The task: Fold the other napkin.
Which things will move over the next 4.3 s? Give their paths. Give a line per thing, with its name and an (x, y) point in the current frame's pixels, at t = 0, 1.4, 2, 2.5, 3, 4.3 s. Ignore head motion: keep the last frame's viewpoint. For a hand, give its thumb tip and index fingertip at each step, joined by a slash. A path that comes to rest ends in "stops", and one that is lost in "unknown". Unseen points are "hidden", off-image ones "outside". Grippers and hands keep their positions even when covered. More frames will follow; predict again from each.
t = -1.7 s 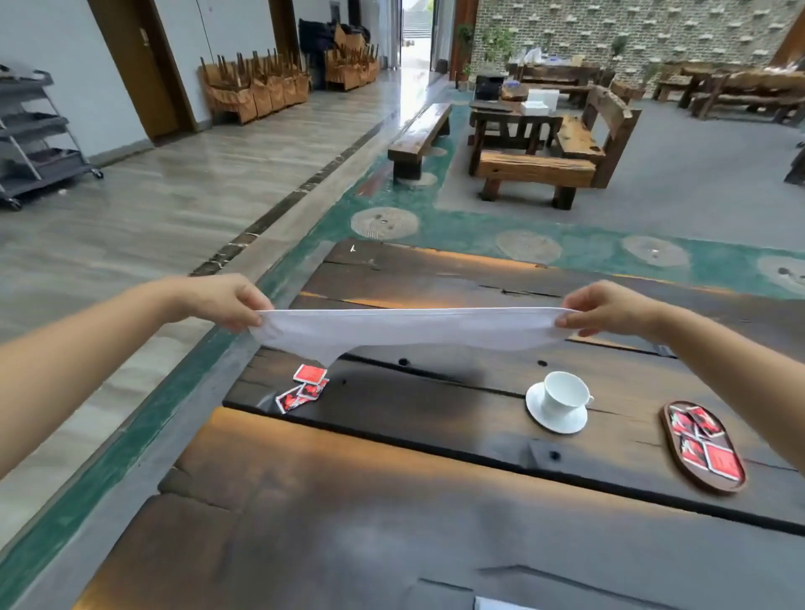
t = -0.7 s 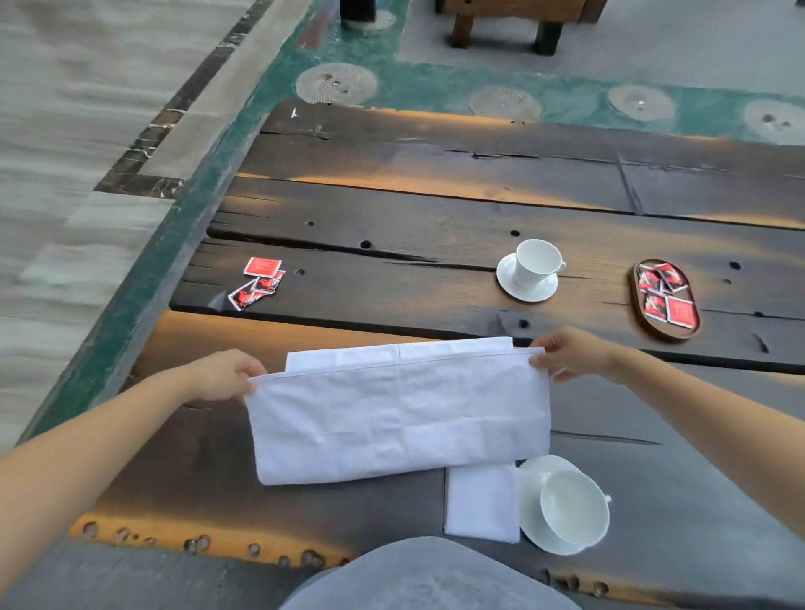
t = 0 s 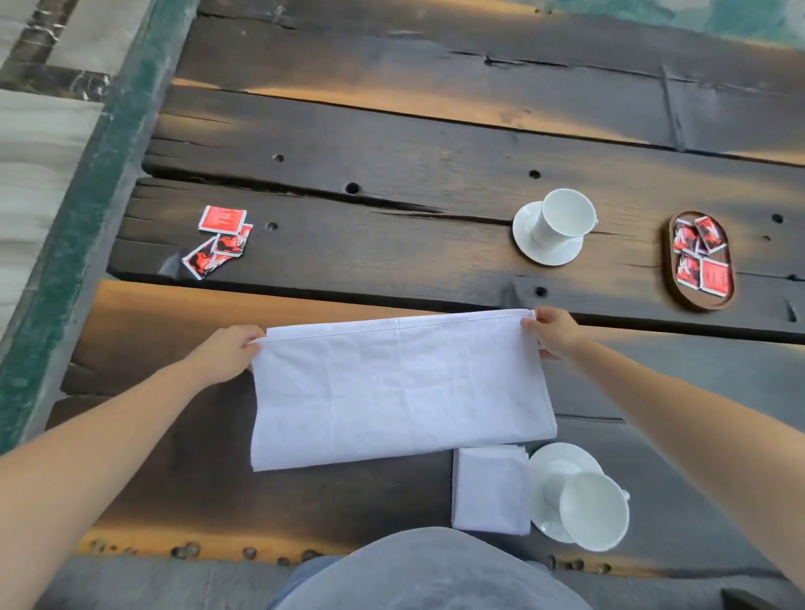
white cloth napkin: (402, 390) (400, 383) (403, 385) (397, 373) (383, 301) (374, 294)
left hand: (256, 342)/(264, 355) (370, 392)/(373, 351) (307, 452)/(330, 367) (311, 449)/(319, 364) (366, 397)/(347, 349) (324, 420)/(347, 386)
right hand: (524, 322)/(529, 331) (426, 405)/(416, 351) (524, 420)/(489, 340) (473, 365)/(462, 327) (410, 386)/(403, 349) (440, 385)/(437, 388)

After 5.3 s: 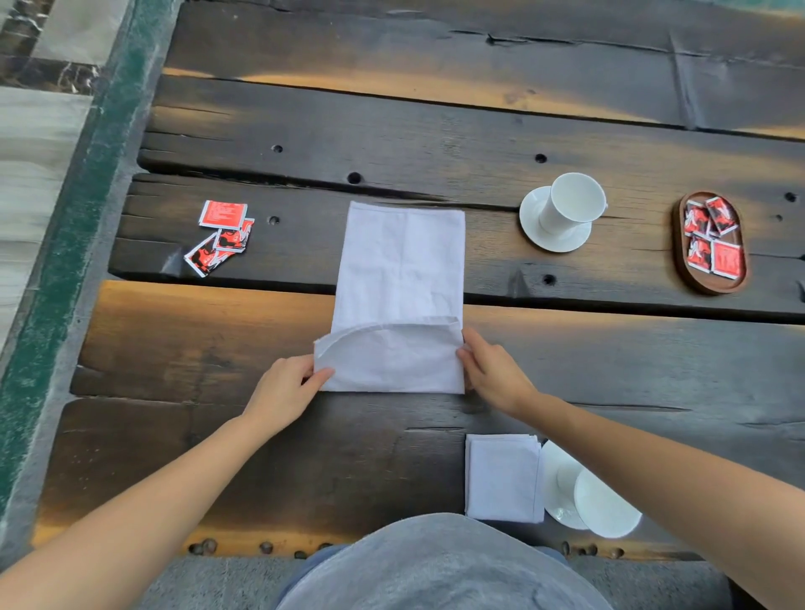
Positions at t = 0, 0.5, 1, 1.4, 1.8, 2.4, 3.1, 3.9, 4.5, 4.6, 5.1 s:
white cloth napkin: (396, 302) (400, 332) (404, 316) (405, 302) (404, 298) (403, 298) (401, 307) (400, 306) (401, 319) (399, 328) (401, 356)
left hand: (331, 366)/(321, 390) (342, 369)/(344, 386) (344, 302)/(353, 318) (347, 283)/(352, 290) (350, 266)/(350, 279) (378, 336)/(379, 293) (356, 360)/(361, 316) (357, 381)/(359, 328) (330, 335)/(339, 344) (329, 342)/(332, 352) (341, 348)/(336, 364)
right hand: (459, 350)/(462, 355) (467, 356)/(459, 367) (479, 303)/(481, 318) (473, 272)/(471, 285) (474, 264)/(468, 274) (424, 334)/(411, 302) (479, 360)/(459, 329) (464, 358)/(461, 353) (447, 362)/(451, 345) (451, 362)/(453, 348) (462, 345)/(469, 345)

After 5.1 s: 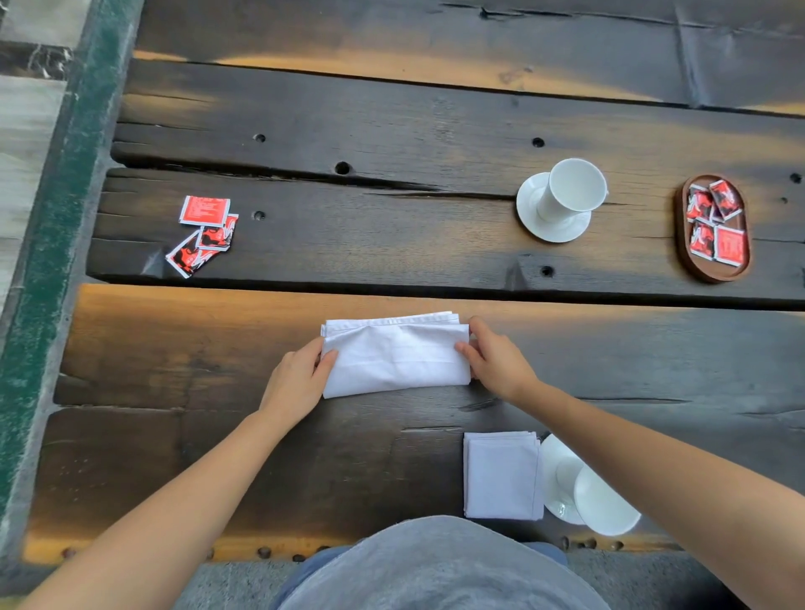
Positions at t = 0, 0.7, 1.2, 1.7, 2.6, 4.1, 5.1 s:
white cloth napkin: (396, 356) (398, 360) (394, 359) (400, 359) (402, 330) (399, 374) (398, 371)
left hand: (334, 349)/(329, 366) (336, 344)/(324, 340) (376, 397)/(370, 338) (375, 378)/(361, 320) (374, 332)/(368, 324) (381, 386)/(363, 401) (387, 397)/(381, 344)
right hand: (459, 344)/(466, 343) (458, 342)/(471, 332) (417, 367)/(403, 332) (446, 366)/(436, 328) (429, 320)/(426, 323) (429, 375)/(436, 389) (430, 381)/(418, 338)

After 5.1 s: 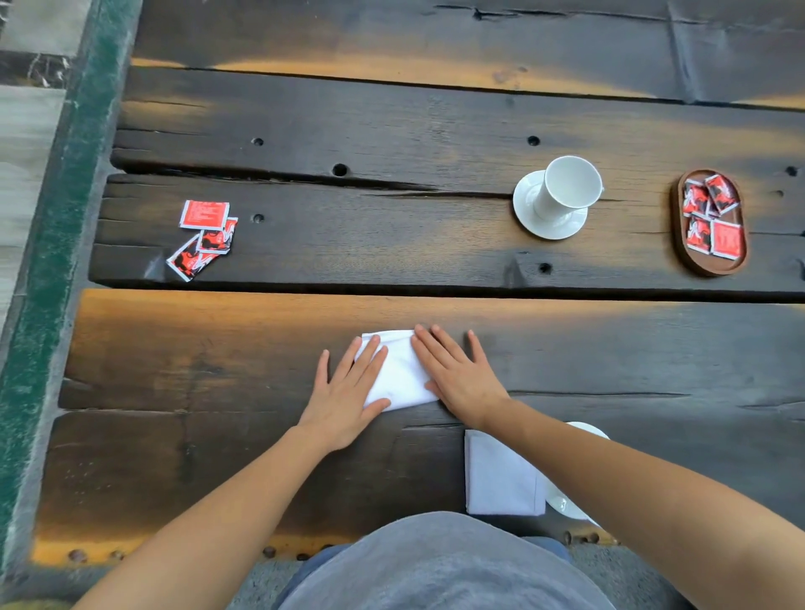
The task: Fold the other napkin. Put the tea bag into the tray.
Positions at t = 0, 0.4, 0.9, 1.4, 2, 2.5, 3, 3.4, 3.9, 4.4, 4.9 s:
white cloth napkin: (398, 370) (398, 369) (397, 370) (396, 370) (437, 370) (591, 312) (637, 236) (626, 209) (620, 210) (620, 217) (620, 217)
left hand: (387, 396)/(380, 343) (389, 393)/(383, 340) (363, 368)/(342, 348) (360, 372)/(358, 363) (410, 356)/(408, 347) (572, 319)/(556, 311) (628, 245)/(623, 237) (634, 224)/(627, 213) (630, 233)/(599, 220) (584, 273)/(573, 221) (504, 326)/(487, 255)
right hand: (429, 379)/(417, 337) (427, 375)/(415, 333) (448, 354)/(448, 343) (433, 364)/(432, 357) (475, 364)/(471, 365) (643, 317)/(634, 310) (685, 244)/(675, 229) (662, 225)/(660, 209) (651, 229)/(648, 208) (651, 251)/(651, 221) (579, 326)/(586, 268)

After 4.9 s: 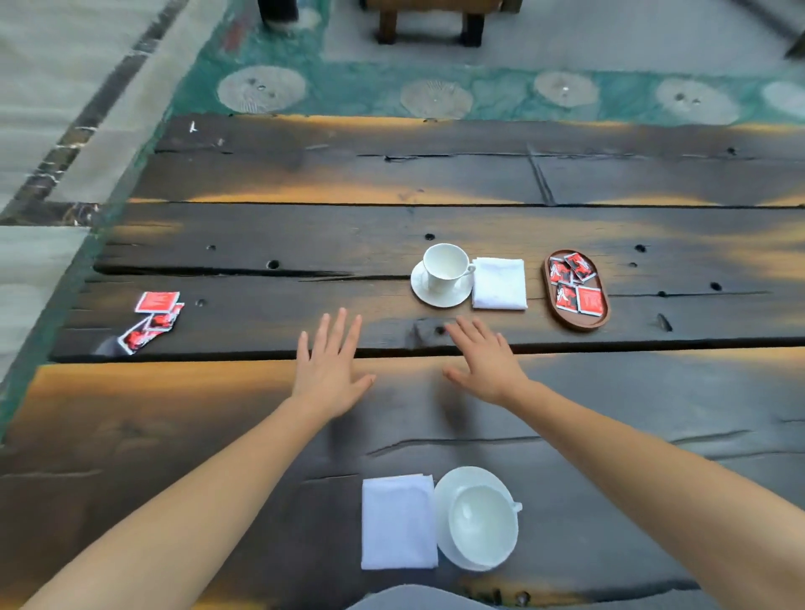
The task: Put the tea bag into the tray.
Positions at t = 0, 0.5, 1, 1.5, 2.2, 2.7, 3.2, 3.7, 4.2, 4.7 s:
red and black tea bag packets: (138, 336) (138, 336) (138, 336) (138, 336) (144, 338) (134, 345) (122, 334) (163, 354) (349, 355) (510, 336)
red tea bag packets: (159, 306) (159, 306) (159, 306) (159, 306) (160, 314) (164, 312) (185, 333) (240, 349) (404, 350) (557, 342)
left hand: (376, 369)/(355, 310) (198, 390)/(168, 331) (110, 366)/(77, 315) (141, 340)/(122, 313) (148, 352)/(132, 328) (125, 341)/(128, 340) (114, 333)/(114, 331) (153, 351)/(154, 351) (339, 350)/(342, 349) (501, 332)/(506, 332)
right hand: (444, 367)/(447, 320) (265, 384)/(266, 333) (172, 355)/(174, 310) (164, 334)/(157, 291) (170, 325)/(157, 303) (166, 309)/(166, 307) (183, 334)/(179, 331) (235, 354)/(231, 350) (407, 355)/(400, 350) (557, 346)/(556, 340)

